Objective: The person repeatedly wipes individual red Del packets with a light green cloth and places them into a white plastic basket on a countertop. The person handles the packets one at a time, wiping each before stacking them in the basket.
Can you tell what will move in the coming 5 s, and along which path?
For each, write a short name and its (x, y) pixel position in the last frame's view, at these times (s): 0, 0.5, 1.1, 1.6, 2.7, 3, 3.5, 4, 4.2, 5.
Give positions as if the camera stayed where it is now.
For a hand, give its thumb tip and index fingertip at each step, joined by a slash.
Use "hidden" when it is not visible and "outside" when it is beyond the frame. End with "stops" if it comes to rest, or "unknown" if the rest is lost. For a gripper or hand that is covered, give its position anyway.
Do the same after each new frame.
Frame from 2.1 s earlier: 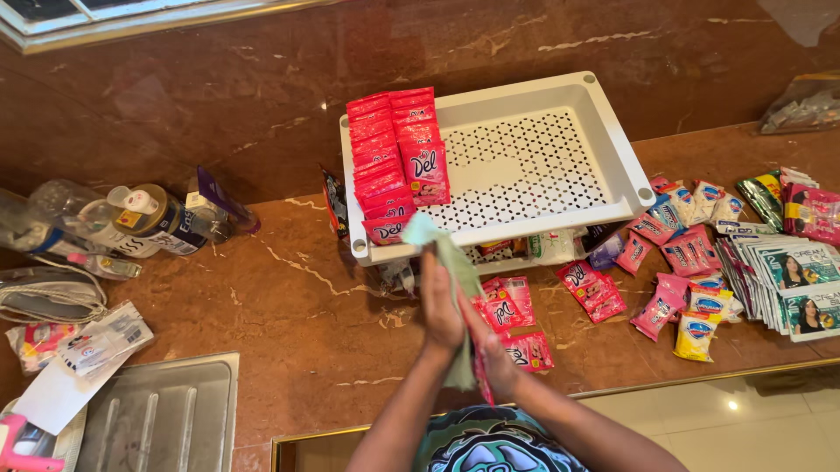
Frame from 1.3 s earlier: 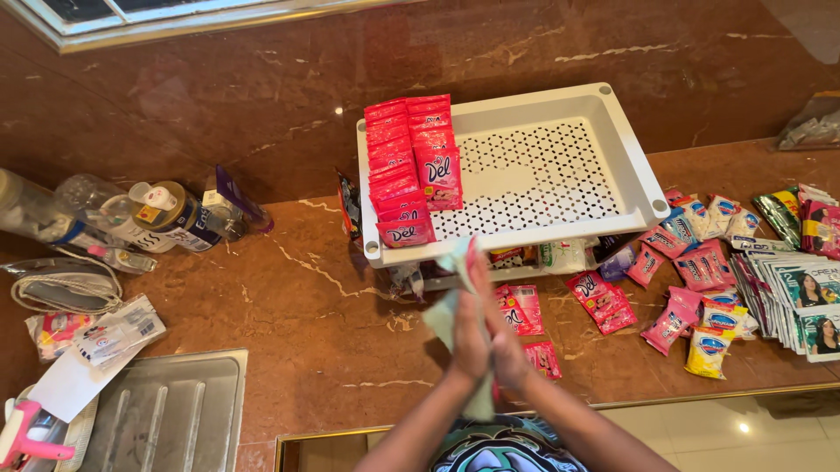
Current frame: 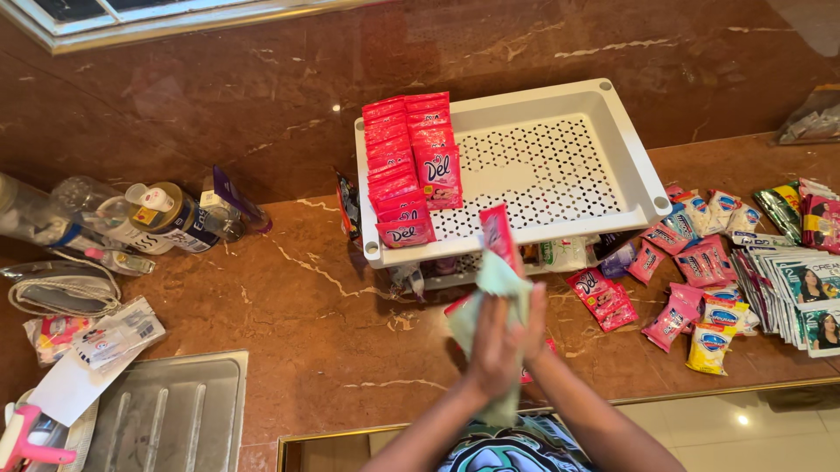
light green cloth: (499, 308) (459, 293) (469, 289) (469, 296) (507, 301) (465, 277) (476, 272) (493, 282) (460, 285) (479, 287)
red Del packet: (499, 243) (491, 319) (498, 348) (496, 361) (504, 248) (488, 349) (498, 363) (482, 245) (485, 344) (489, 260)
left hand: (513, 327)/(507, 276) (476, 291)/(464, 252) (479, 288)/(468, 247) (466, 273)/(457, 237) (519, 335)/(504, 272) (461, 278)/(454, 232) (480, 294)/(467, 243) (502, 332)/(491, 272) (453, 286)/(450, 245) (491, 322)/(485, 263)
right hand: (544, 285)/(510, 247) (505, 313)/(475, 285) (515, 321)/(483, 285) (508, 331)/(476, 290) (541, 279)/(508, 238) (500, 328)/(473, 271) (509, 316)/(481, 285) (521, 287)/(484, 267) (501, 348)/(473, 289) (519, 304)/(497, 259)

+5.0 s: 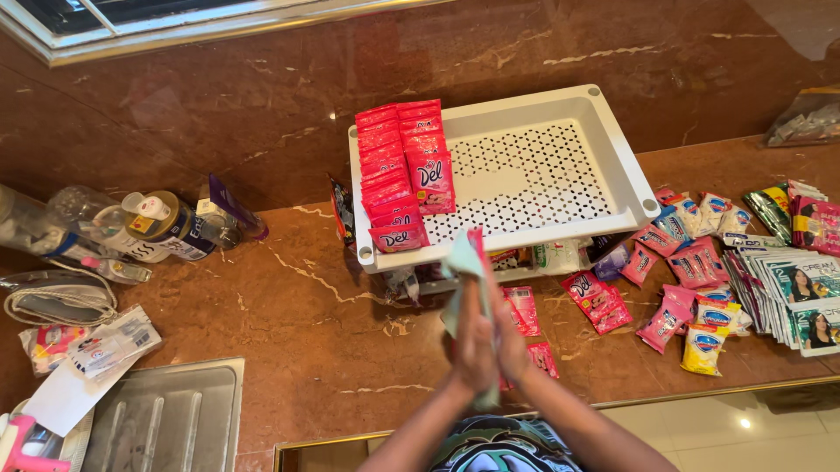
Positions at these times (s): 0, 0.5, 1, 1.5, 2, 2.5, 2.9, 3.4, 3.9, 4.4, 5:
light green cloth: (467, 288) (448, 287) (456, 322) (497, 326) (462, 290) (453, 280) (472, 293) (495, 307) (503, 311) (470, 311) (462, 305)
red Del packet: (479, 262) (463, 307) (466, 304) (514, 255) (492, 244) (476, 352) (472, 307) (486, 247) (498, 240) (484, 278) (482, 266)
left hand: (479, 322)/(474, 265) (413, 269)/(425, 257) (429, 275)/(434, 262) (501, 343)/(507, 299) (474, 330)/(491, 273) (441, 288)/(448, 243) (453, 304)/(446, 252) (492, 331)/(493, 277) (506, 339)/(499, 284) (471, 308)/(468, 257) (477, 309)/(474, 256)
right hand: (508, 305)/(487, 262) (476, 325)/(455, 294) (502, 312)/(501, 292) (526, 258)/(529, 222) (512, 295)/(493, 250) (484, 326)/(461, 270) (487, 311)/(459, 259) (518, 278)/(489, 238) (526, 265)/(499, 228) (496, 302)/(484, 246) (501, 300)/(484, 248)

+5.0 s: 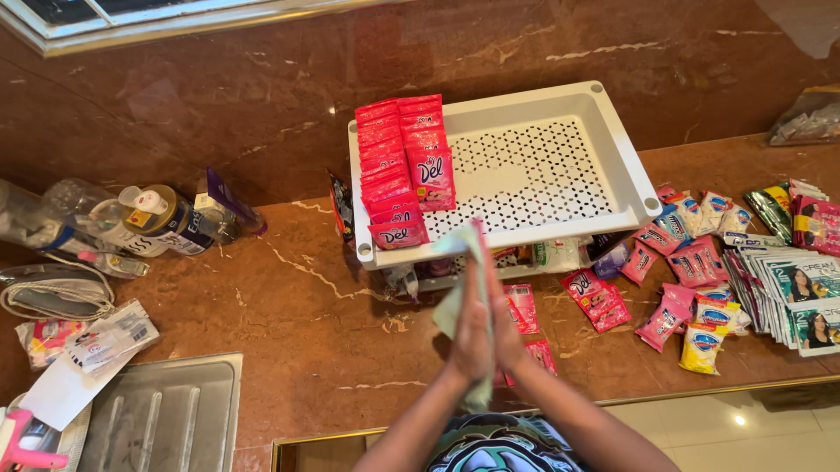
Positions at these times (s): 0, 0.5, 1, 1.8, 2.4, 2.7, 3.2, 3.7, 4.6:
light green cloth: (462, 302) (461, 286) (489, 331) (418, 326) (426, 334) (423, 328) (426, 324) (450, 347) (578, 330)
red Del packet: (482, 262) (473, 345) (491, 240) (450, 181) (431, 180) (439, 182) stops
red Del packet: (499, 311) (499, 311) (499, 311) (499, 311) (499, 311) (499, 311) (498, 303) (513, 306) (584, 285)
left hand: (477, 306)/(475, 252) (453, 277)/(444, 230) (480, 317)/(481, 295) (397, 299)/(395, 304) (397, 304)/(398, 307) (403, 308)/(398, 293) (415, 322)/(407, 297) (438, 346)/(428, 323) (579, 351)/(585, 297)
right hand: (501, 296)/(485, 244) (484, 325)/(465, 266) (527, 255)/(502, 238) (449, 168)/(454, 165) (429, 197)/(443, 140) (449, 202)/(475, 153) (467, 322)/(480, 301) (487, 330)/(493, 308) (606, 330)/(582, 276)

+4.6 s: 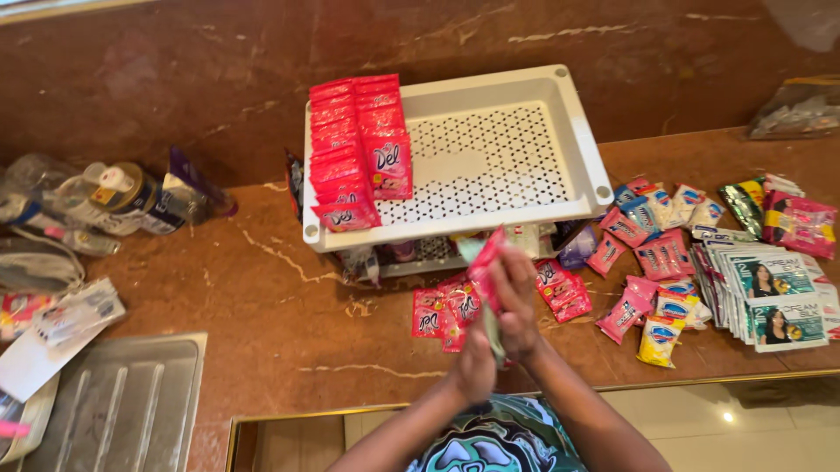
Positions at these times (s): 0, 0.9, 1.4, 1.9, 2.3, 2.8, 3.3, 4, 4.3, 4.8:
light green cloth: (486, 315) (470, 303) (489, 288) (495, 292) (447, 295) (464, 302) (498, 322) (491, 301) (449, 282) (455, 283)
red Del packet: (488, 269) (473, 283) (485, 234) (497, 227) (472, 362) (487, 367) (495, 232) (483, 232) (468, 367) (472, 369)
left hand: (478, 335)/(502, 282) (466, 296)/(452, 240) (502, 331)/(494, 281) (514, 342)/(509, 284) (439, 263)/(432, 219) (463, 288)/(452, 239) (495, 320)/(493, 274) (495, 330)/(485, 272) (448, 278)/(434, 224) (450, 276)/(438, 222)
right hand: (510, 316)/(495, 260) (511, 312)/(469, 253) (551, 287)/(495, 235) (557, 270)/(494, 246) (500, 324)/(458, 268) (510, 294)/(465, 262) (554, 262)/(499, 222) (538, 268)/(491, 215) (495, 308)/(453, 272) (506, 298)/(454, 260)

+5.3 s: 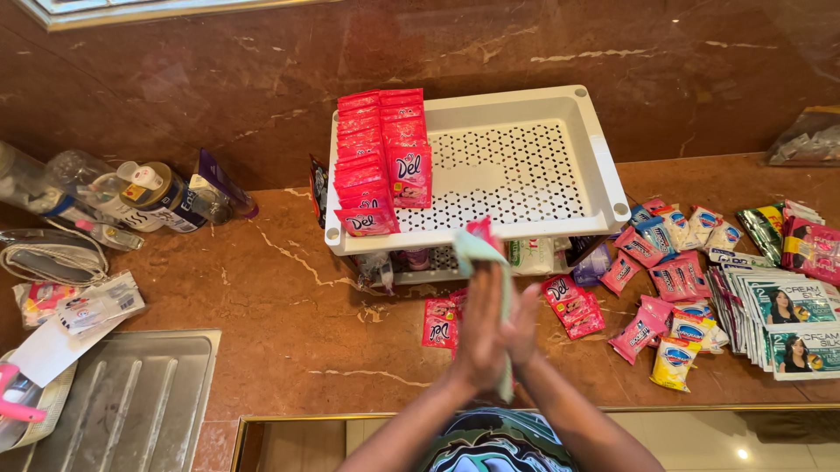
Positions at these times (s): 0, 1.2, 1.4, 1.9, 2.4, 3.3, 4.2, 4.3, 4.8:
light green cloth: (496, 288) (491, 286) (468, 288) (485, 288) (504, 296) (463, 312) (492, 291) (515, 300) (485, 307)
red Del packet: (483, 239) (485, 247) (484, 367) (498, 307) (494, 241) (460, 270) (500, 228) (508, 233) (487, 234)
left hand: (503, 322)/(491, 261) (505, 326)/(491, 270) (468, 272)/(457, 231) (494, 299)/(482, 252) (518, 334)/(508, 282) (450, 274)/(459, 259) (507, 334)/(501, 272) (523, 347)/(516, 282) (497, 324)/(486, 266)
right hand: (540, 286)/(484, 258) (538, 288)/(496, 243) (508, 306)/(475, 273) (530, 284)/(485, 258) (536, 272)/(493, 253) (480, 307)/(475, 287) (550, 278)/(505, 249) (556, 275)/(507, 246) (534, 276)/(492, 237)

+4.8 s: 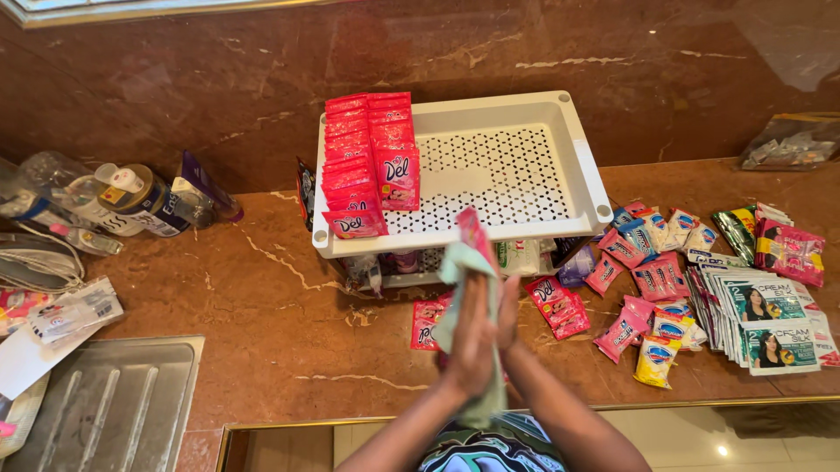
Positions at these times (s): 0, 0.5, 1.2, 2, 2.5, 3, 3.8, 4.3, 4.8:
light green cloth: (472, 308) (463, 306) (474, 321) (487, 302) (494, 321) (473, 311) (501, 311) (465, 309) (457, 295)
red Del packet: (474, 236) (472, 284) (479, 250) (482, 234) (493, 241) (481, 254) (499, 235) (479, 251) (469, 358)
left hand: (485, 324)/(473, 268) (461, 296)/(451, 248) (475, 310)/(470, 264) (484, 323)/(479, 266) (486, 336)/(487, 283) (471, 311)/(477, 261) (500, 329)/(493, 271) (472, 298)/(468, 253) (450, 268)/(445, 229)
right hand: (520, 277)/(480, 240) (492, 294)/(467, 250) (502, 287)/(483, 231) (511, 278)/(483, 230) (516, 272)/(496, 220) (501, 301)/(485, 241) (529, 257)/(499, 209) (500, 290)/(481, 234) (485, 312)/(466, 256)

